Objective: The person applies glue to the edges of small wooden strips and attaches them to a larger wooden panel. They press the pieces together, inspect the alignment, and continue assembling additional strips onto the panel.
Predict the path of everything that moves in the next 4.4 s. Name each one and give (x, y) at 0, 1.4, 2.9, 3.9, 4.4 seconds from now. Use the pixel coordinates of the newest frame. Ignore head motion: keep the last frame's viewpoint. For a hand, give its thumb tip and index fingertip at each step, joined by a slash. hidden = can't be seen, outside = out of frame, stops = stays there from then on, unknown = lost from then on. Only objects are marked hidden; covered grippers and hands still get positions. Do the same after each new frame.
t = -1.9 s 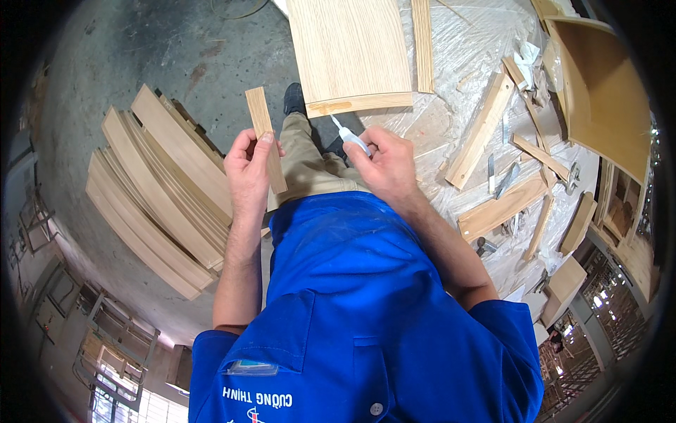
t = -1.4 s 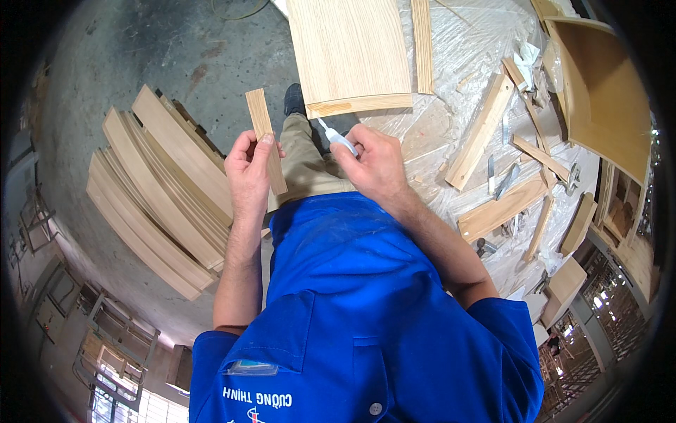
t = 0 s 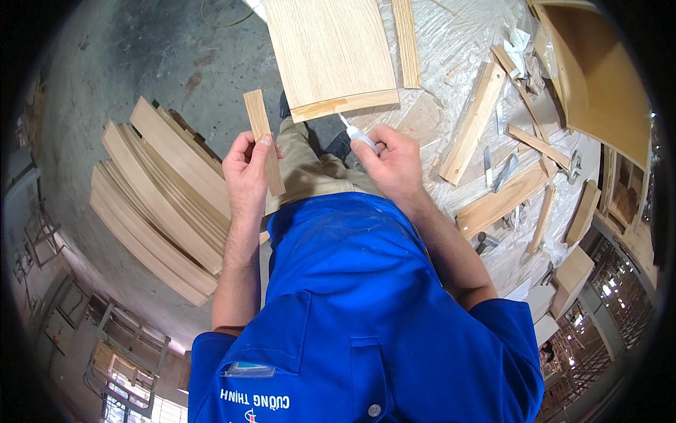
short thin wooden strip: (263, 133) (254, 141) stops
small white glue bottle: (360, 139) (335, 151) (331, 147) (347, 147) (328, 142)
left hand: (266, 135)/(271, 138) (256, 144)/(262, 145) stops
right hand: (356, 144)/(366, 149) (331, 157)/(346, 159) (328, 151)/(346, 155) (342, 153)/(357, 157) (324, 146)/(339, 150)

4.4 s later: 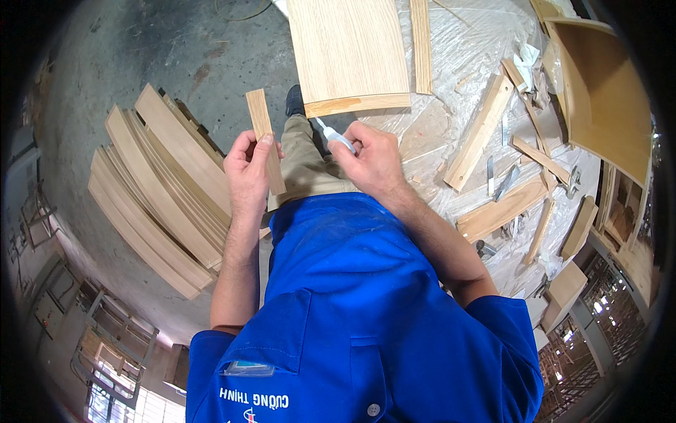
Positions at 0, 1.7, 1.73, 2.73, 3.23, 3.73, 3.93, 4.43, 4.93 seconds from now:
small white glue bottle: (338, 140) (421, 140) (421, 140) (409, 138) (415, 139) (420, 135) (415, 135) (381, 140) (407, 134)
right hand: (334, 143)/(348, 148) (417, 145)/(422, 154) (417, 144)/(421, 154) (405, 142)/(411, 153) (411, 142)/(417, 153) (416, 138)/(421, 150) (412, 138)/(418, 151) (377, 143)/(388, 151) (402, 137)/(409, 148)

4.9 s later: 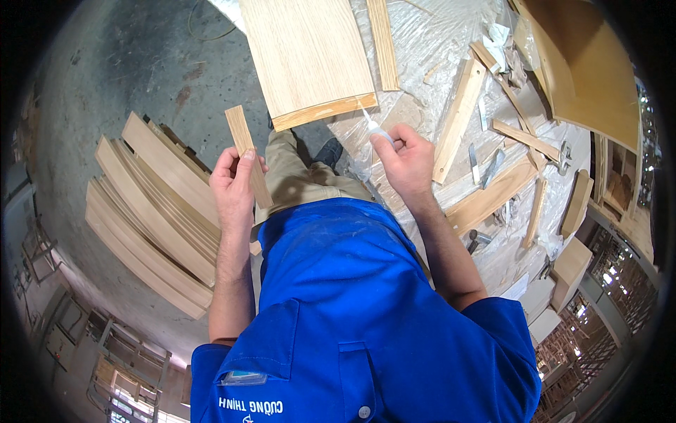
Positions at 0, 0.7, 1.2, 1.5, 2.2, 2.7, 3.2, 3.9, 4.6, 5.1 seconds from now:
small white glue bottle: (379, 133) (386, 134) (394, 139) (394, 138) (366, 144) (344, 149) (352, 145) (349, 141) (388, 131) (386, 130)
right hand: (374, 138)/(384, 147) (382, 137)/(390, 148) (391, 143)/(397, 153) (390, 144)/(397, 154) unknown

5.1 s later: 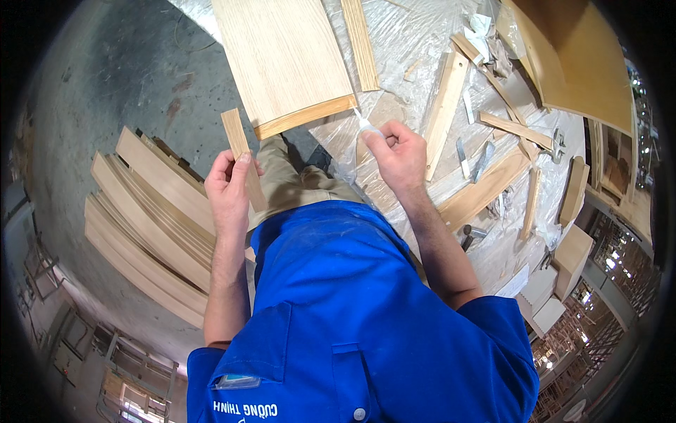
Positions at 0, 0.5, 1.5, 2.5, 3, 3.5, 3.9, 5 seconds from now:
small white glue bottle: (369, 130) (374, 137) (374, 135) (374, 134) (345, 147) (329, 142) (325, 140) (327, 153)
right hand: (367, 134)/(376, 147) (373, 142)/(381, 153) (373, 142)/(378, 150) (371, 139)/(378, 150) (345, 153)/(356, 163) (328, 148)/(340, 155) (325, 145)/(337, 154) (324, 158)/(336, 165)

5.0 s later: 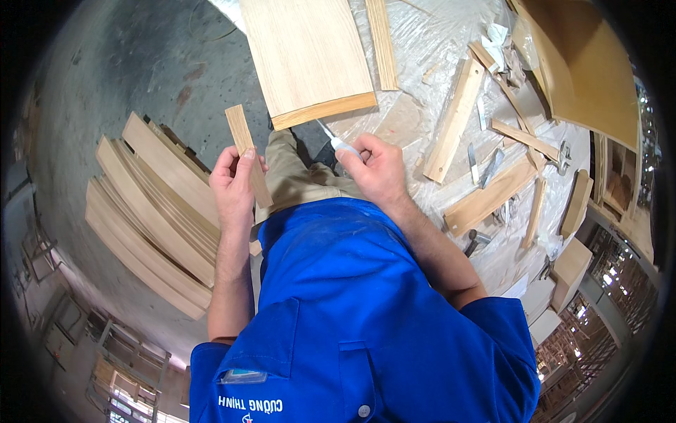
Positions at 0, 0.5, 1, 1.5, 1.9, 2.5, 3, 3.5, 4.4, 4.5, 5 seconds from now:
short thin wooden strip: (246, 148) (249, 148) (251, 148) (253, 148) (267, 153) (306, 132) (334, 132) (325, 117) stops
small white glue bottle: (344, 148) (381, 141) (381, 143) (345, 148) (438, 76) (434, 50) stops
right hand: (340, 154)/(351, 162) (378, 147)/(386, 158) (377, 150)/(385, 158) (341, 153)/(352, 162) (433, 79)/(439, 77) (421, 52)/(434, 49) (367, 122)/(367, 122) (376, 106)/(377, 105) stops

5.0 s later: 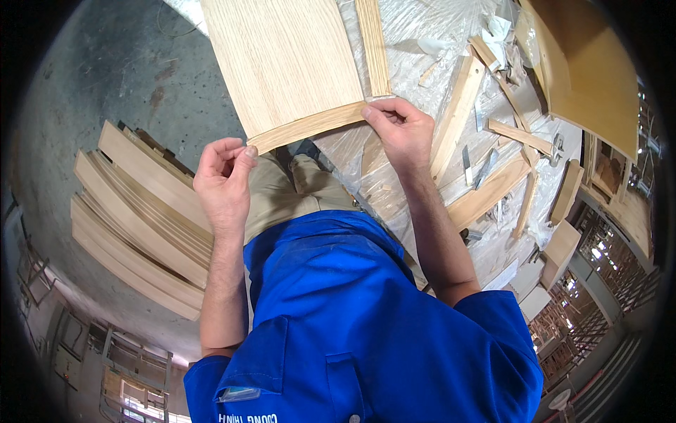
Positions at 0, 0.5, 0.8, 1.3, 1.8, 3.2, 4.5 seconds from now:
right hand: (366, 111)/(369, 107) (365, 110)/(369, 106) (365, 109)/(369, 105) (365, 108)/(368, 103) (367, 109)/(370, 104) (363, 108)/(367, 104) (374, 101)/(380, 97)

